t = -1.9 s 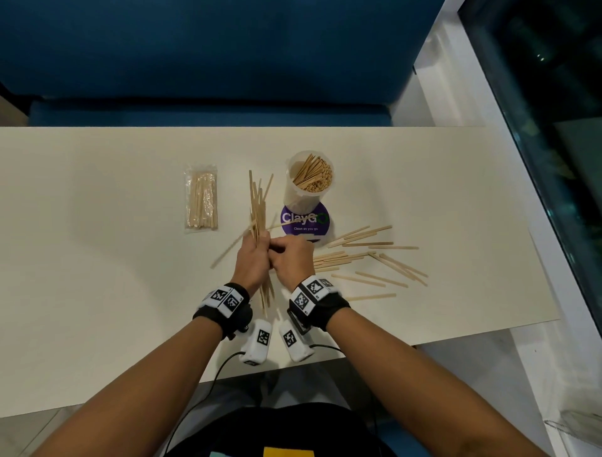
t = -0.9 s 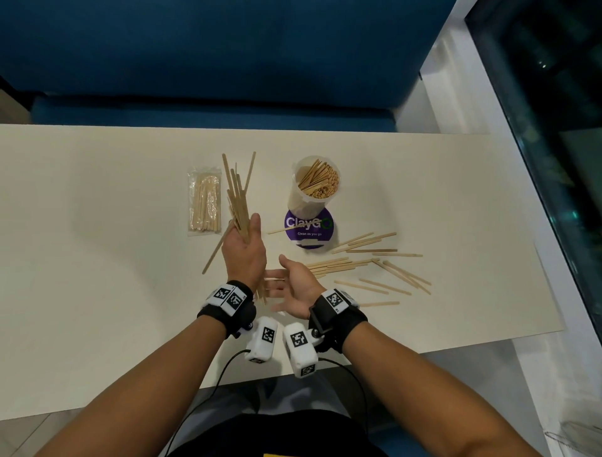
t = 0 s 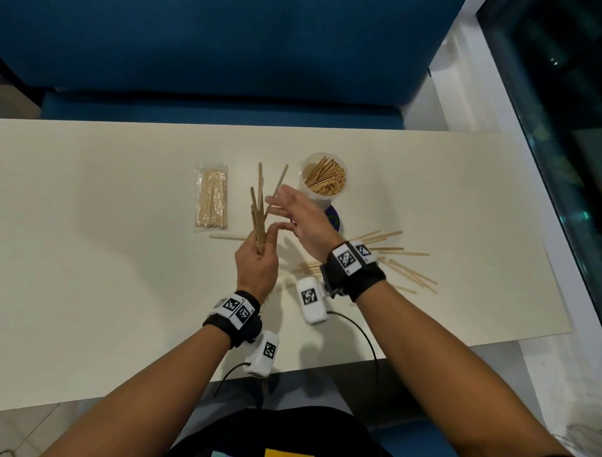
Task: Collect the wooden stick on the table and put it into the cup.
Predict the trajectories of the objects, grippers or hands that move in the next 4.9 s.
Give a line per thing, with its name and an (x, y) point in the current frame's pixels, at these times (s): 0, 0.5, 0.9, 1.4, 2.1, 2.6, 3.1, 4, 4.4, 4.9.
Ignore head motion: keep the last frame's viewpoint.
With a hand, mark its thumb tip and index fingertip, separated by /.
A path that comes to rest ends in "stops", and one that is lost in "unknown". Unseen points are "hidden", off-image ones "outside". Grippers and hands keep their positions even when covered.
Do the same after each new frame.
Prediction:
thick bundle of wooden sticks: (260, 231) (260, 243) (262, 236) (268, 235) (274, 222) (285, 231) (281, 247) (290, 245) (302, 221) hidden
left hand: (273, 225)/(272, 250) (274, 242)/(261, 267) (273, 229)/(281, 236) (271, 222)/(284, 239) (297, 205)/(291, 231) (301, 226)/(292, 253) (298, 245)/(298, 239) (296, 247)/(286, 262) (311, 231)/(298, 242) unknown
right hand: (280, 194)/(278, 193) (332, 162)/(316, 169) (287, 225)/(277, 232) (282, 222)/(279, 230) (292, 255)/(284, 244) (321, 183)/(309, 170) (272, 234)/(267, 234) (291, 246)/(288, 234) (323, 208)/(322, 200) unknown

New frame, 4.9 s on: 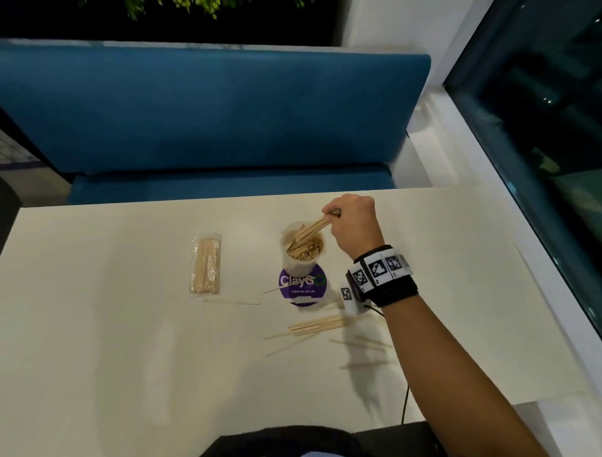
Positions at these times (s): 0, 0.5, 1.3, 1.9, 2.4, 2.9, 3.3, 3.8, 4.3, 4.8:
bunch of wooden sticks: (325, 324) (325, 324) (325, 324) (325, 324) (325, 324) (325, 324) (325, 324) (338, 324) (329, 332) (319, 333)

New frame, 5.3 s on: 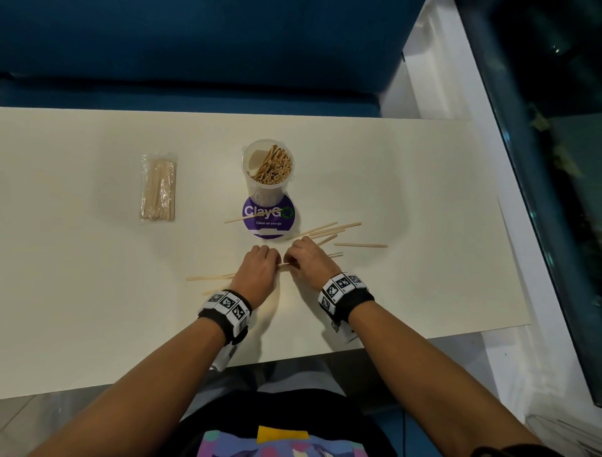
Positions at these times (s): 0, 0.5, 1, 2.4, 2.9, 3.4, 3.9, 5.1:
bunch of wooden sticks: (282, 266) (287, 240) (280, 240) (215, 203) (225, 221) (221, 244) (233, 248) (224, 249)
left hand: (270, 276)/(273, 269) (271, 265)/(274, 259) (275, 250)/(268, 260) (220, 201)/(225, 215) (230, 222)/(239, 230) (225, 237)/(232, 259) (235, 244)/(242, 260) (218, 242)/(228, 245)
right hand: (289, 266)/(288, 263) (296, 239)/(296, 231) (307, 231)/(305, 230) (302, 273)/(303, 275) (283, 254)/(284, 250) (294, 255)/(293, 252) (284, 259)/(279, 253) (246, 247)/(247, 231)

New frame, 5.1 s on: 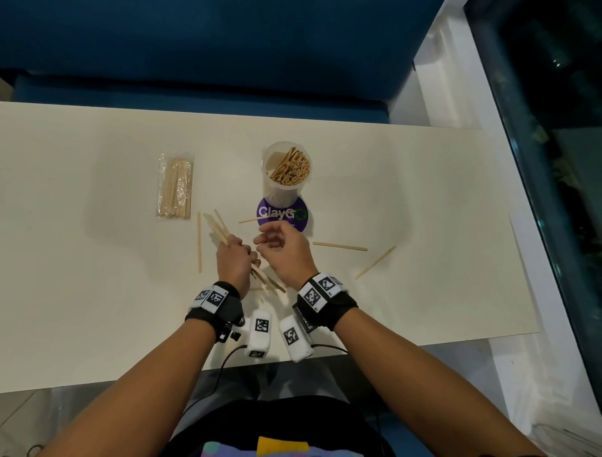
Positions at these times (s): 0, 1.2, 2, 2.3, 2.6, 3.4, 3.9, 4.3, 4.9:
bunch of wooden sticks: (235, 249) (194, 238) (282, 274) (276, 265) (266, 258) (221, 244) (251, 232) (245, 227) (237, 231)
left hand: (233, 241)/(243, 244) (201, 246)/(192, 251) (275, 282)/(274, 269) (274, 276)/(272, 262) (258, 270)/(257, 238) (229, 242)/(235, 251) (251, 226)/(262, 240) (246, 221)/(256, 236) (244, 227)/(244, 248)
right hand: (263, 247)/(264, 230) (271, 247)/(264, 233) (345, 244)/(338, 234) (299, 260)/(294, 255) (279, 273)/(286, 251) (278, 286)/(277, 279) (257, 244)/(256, 237) (261, 241)/(256, 230) (290, 276)/(287, 275)

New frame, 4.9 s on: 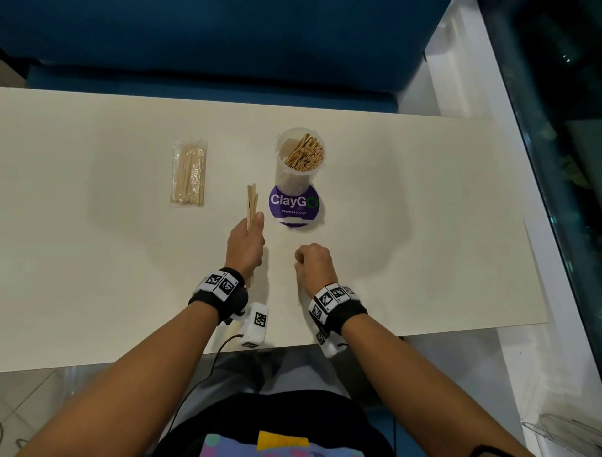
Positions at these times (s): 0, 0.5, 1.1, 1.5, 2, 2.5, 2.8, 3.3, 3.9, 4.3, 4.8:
bunch of wooden sticks: (251, 217) (258, 225) (240, 187) (267, 174) (290, 207) (275, 212) (280, 202) (283, 195) (288, 188) (297, 164) (298, 143)
left hand: (258, 212)/(257, 234) (264, 221)/(269, 236) (247, 185)/(255, 200) (288, 164)/(278, 192) (298, 209)/(282, 234) (281, 221)/(275, 232) (283, 201)/(272, 222) (287, 206)/(287, 179) (291, 191)/(296, 181) (300, 176)/(295, 165) (310, 172)/(282, 129)
right hand: (301, 263)/(299, 262) (296, 267)/(296, 264) (282, 225)/(279, 228) (275, 217)/(263, 211) (315, 144)/(292, 149) (277, 209)/(267, 210) (294, 191)/(291, 184) (287, 198)/(278, 190) (295, 179)/(288, 172) (313, 157)/(311, 147) (310, 128)/(304, 120)

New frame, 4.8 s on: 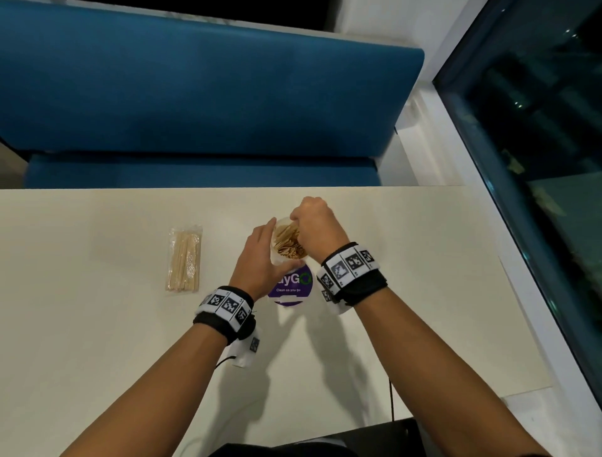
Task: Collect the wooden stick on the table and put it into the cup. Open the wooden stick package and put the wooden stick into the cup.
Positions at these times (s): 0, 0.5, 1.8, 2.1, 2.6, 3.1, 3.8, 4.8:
clear packet of wooden sticks: (184, 259) (184, 259) (184, 259) (184, 259) hidden hidden (343, 334) (331, 325)
left hand: (302, 260)/(273, 219) (285, 255)/(272, 219) unknown
right hand: (300, 220)/(293, 212) (282, 252)/(283, 232) unknown

